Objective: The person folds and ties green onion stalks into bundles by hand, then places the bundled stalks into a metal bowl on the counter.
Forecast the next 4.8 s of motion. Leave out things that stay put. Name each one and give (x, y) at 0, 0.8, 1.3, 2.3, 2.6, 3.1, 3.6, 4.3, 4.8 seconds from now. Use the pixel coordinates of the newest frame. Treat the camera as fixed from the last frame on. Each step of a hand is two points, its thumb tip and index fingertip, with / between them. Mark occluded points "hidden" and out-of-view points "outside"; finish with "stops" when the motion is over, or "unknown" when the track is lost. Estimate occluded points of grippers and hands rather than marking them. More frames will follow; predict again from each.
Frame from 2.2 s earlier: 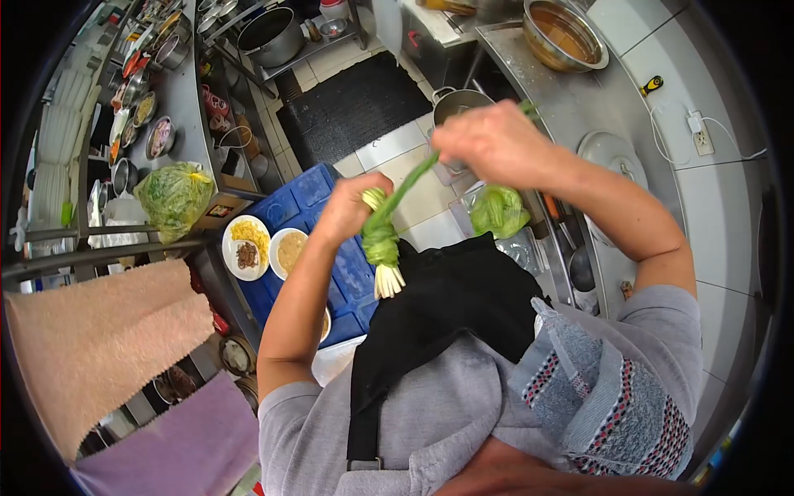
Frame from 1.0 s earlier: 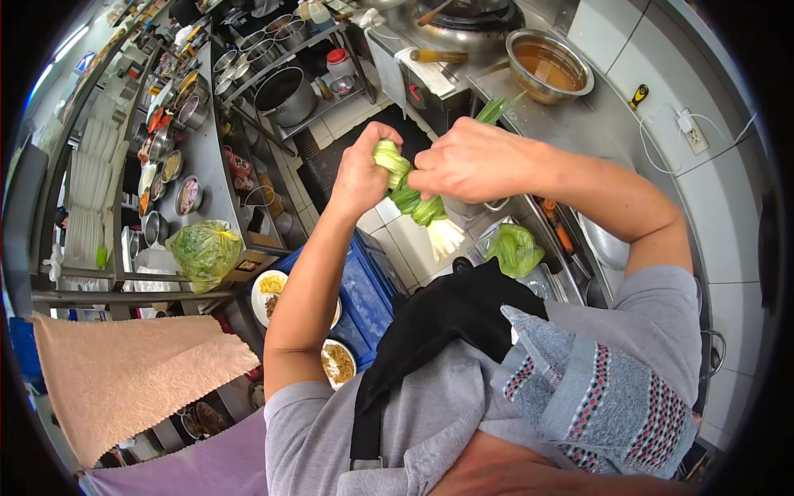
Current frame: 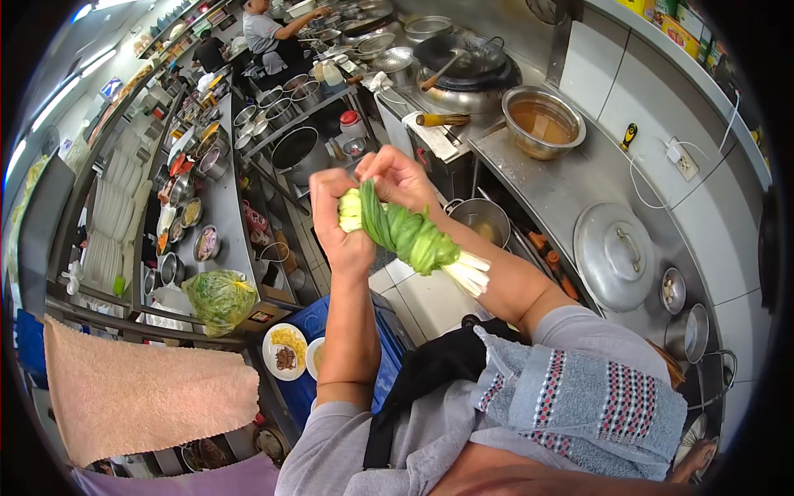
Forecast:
bunch of green onions: (411, 236) (381, 259) (393, 269) (310, 250) (332, 196) (343, 122) (299, 84) (313, 63) (331, 62)
left hand: (372, 189)/(357, 189) (379, 263)/(393, 253) (373, 273)/(396, 264) (314, 244)/(318, 221) (338, 188)/(339, 170) (347, 115)/(348, 102) (297, 73)/(301, 71) (314, 53)/(316, 52) (336, 48)/(339, 46)
right hand: (371, 182)/(370, 182) (377, 240)/(391, 249) (387, 247)/(400, 260) (305, 230)/(316, 233) (329, 172)/(331, 181) (338, 105)/(338, 111) (292, 73)/(301, 67) (309, 54)/(314, 46) (329, 52)/(337, 48)

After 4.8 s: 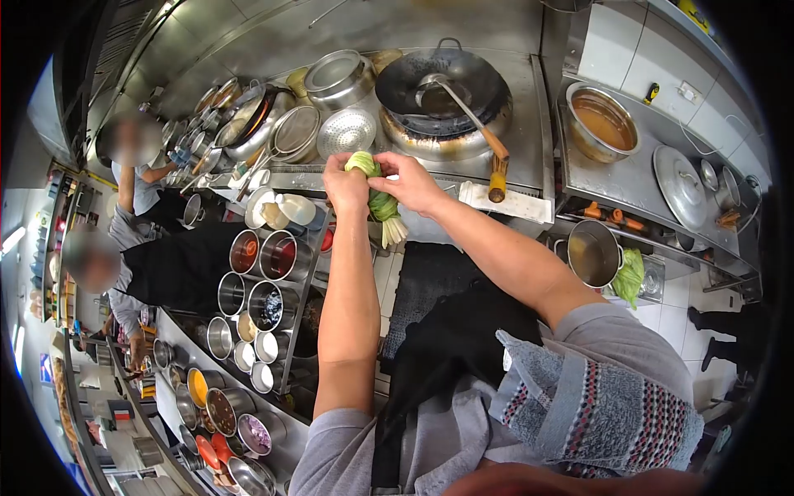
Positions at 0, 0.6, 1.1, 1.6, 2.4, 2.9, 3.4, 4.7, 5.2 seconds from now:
bunch of green onions: (378, 198) (407, 232) (399, 263) (375, 253) (432, 158) (441, 130) (403, 150) (540, 269) (521, 263)
left hand: (357, 165)/(357, 158) (386, 203)/(381, 199) (383, 249)/(378, 239) (359, 237)/(357, 218) (424, 142)/(425, 138) (436, 117)/(446, 70) (383, 140)/(395, 140) (545, 239)/(551, 228) (525, 231)/(534, 223)
right hand: (369, 182)/(369, 166) (392, 212)/(395, 202) (384, 245)/(382, 238) (364, 250)/(367, 222) (442, 135)/(406, 150) (437, 119)/(420, 131) (397, 154)/(406, 142) (552, 255)/(553, 245) (536, 252)/(543, 239)

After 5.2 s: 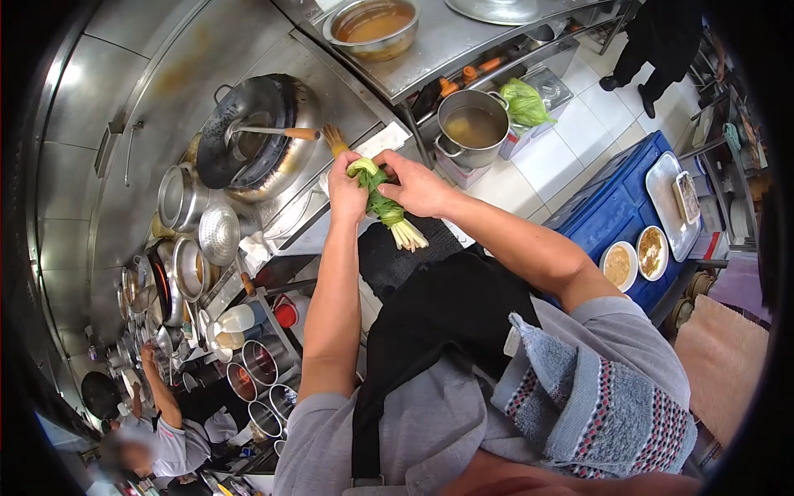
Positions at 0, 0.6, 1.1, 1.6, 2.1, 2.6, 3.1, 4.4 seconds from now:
bunch of green onions: (385, 203) (342, 234) (359, 227) (373, 217) (365, 199) (347, 199) (341, 233) (355, 223)
left hand: (367, 176)/(364, 164) (314, 197)/(304, 195) (340, 199)/(327, 179) (351, 191)/(350, 169) (341, 181)/(337, 161) (319, 184)/(315, 170) (320, 205)/(318, 191) (303, 245)/(294, 208)
right hand: (381, 185)/(378, 169) (325, 200)/(310, 188) (344, 198)/(344, 190) (369, 173)/(362, 163) (358, 161)/(352, 149) (362, 231)/(345, 195) (325, 177)/(334, 175) (388, 239)/(389, 234)

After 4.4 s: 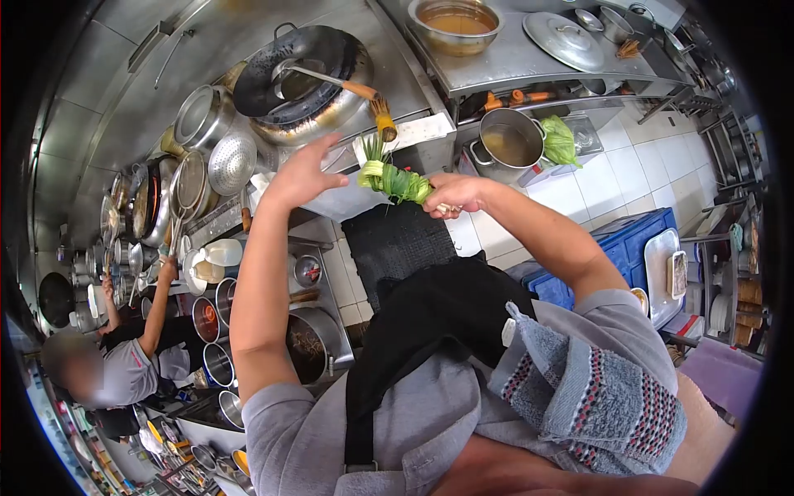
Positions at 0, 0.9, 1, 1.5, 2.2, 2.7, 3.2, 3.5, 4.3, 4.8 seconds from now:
bunch of green onions: (399, 185) (393, 282) (394, 238) (390, 111) (421, 183) (439, 206) (385, 121) (356, 101) (315, 124) (318, 135)
left hand: (351, 185)/(351, 148) (316, 286)/(317, 252) (325, 259)/(321, 229) (399, 128)/(387, 115) (439, 188)/(419, 187) (360, 223)/(358, 217) (411, 157)/(403, 147) (375, 142)/(370, 132) (286, 142)/(295, 138) (281, 122)/(315, 117)
right hand: (426, 210)/(428, 206) (558, 264)/(553, 244) (539, 238)/(532, 212) (411, 113)/(407, 92) (436, 171)/(439, 164) (452, 220)/(452, 216) (395, 134)/(392, 133) (357, 130)/(355, 124) (336, 137)/(345, 125) (348, 148)/(352, 132)

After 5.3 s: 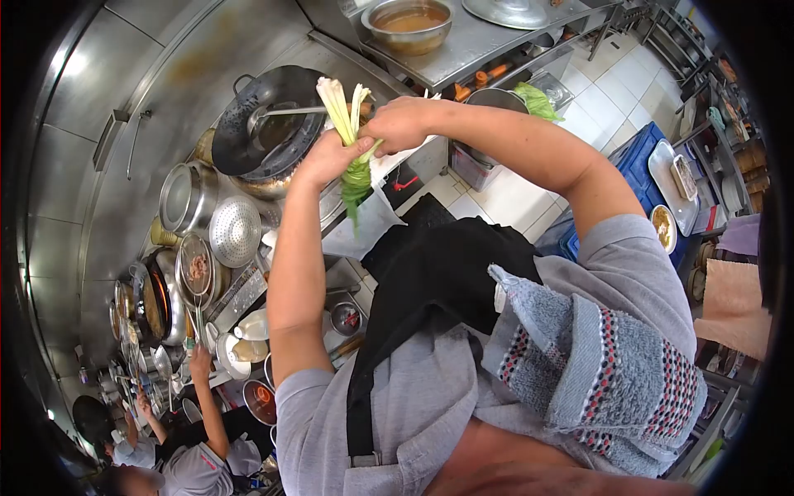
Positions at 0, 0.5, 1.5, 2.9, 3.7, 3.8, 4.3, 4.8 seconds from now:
bunch of green onions: (354, 151) (355, 139) (388, 112) (369, 159) (363, 137) (357, 127) (370, 146) (371, 137)
left hand: (374, 142)/(372, 132) (306, 101)/(321, 109) (364, 63)/(371, 76) (380, 117)/(379, 121) (362, 126)/(366, 129) (360, 120)/(363, 124) (385, 134)/(380, 129) (385, 137)/(378, 130)
right hand: (382, 153)/(377, 142) (386, 143)/(388, 128) (425, 93)/(420, 86) (375, 99)/(369, 94) (392, 124)/(345, 102) (383, 115)/(347, 97) (391, 112)/(379, 97) (396, 136)/(384, 133)

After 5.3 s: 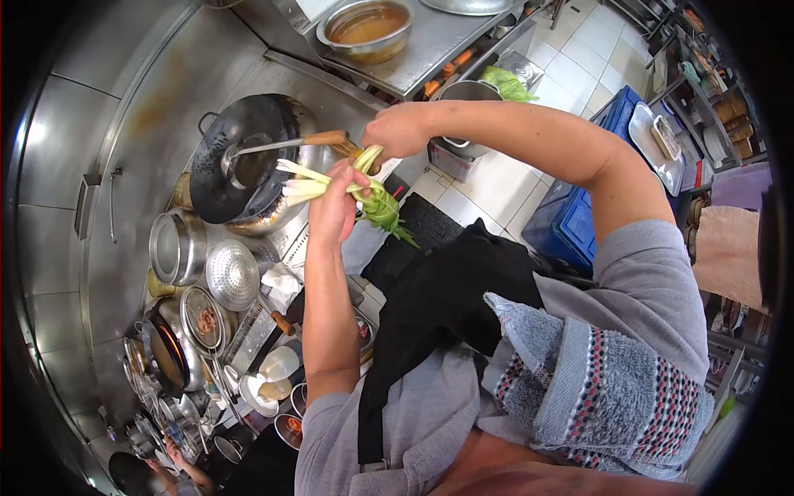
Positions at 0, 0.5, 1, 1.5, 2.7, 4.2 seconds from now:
bunch of green onions: (360, 188) (337, 191) (311, 171) (346, 175) (316, 176) (344, 195)
left hand: (345, 165)/(357, 165) (327, 161)/(323, 154) (267, 149)/(287, 147) (328, 162)/(323, 154) (302, 161)/(299, 159) (336, 183)/(326, 179)
right hand: (385, 160)/(383, 147) (349, 189)/(348, 172) (323, 151)/(322, 142) (352, 165)/(332, 160) (319, 158)/(328, 155) (358, 202)/(346, 189)

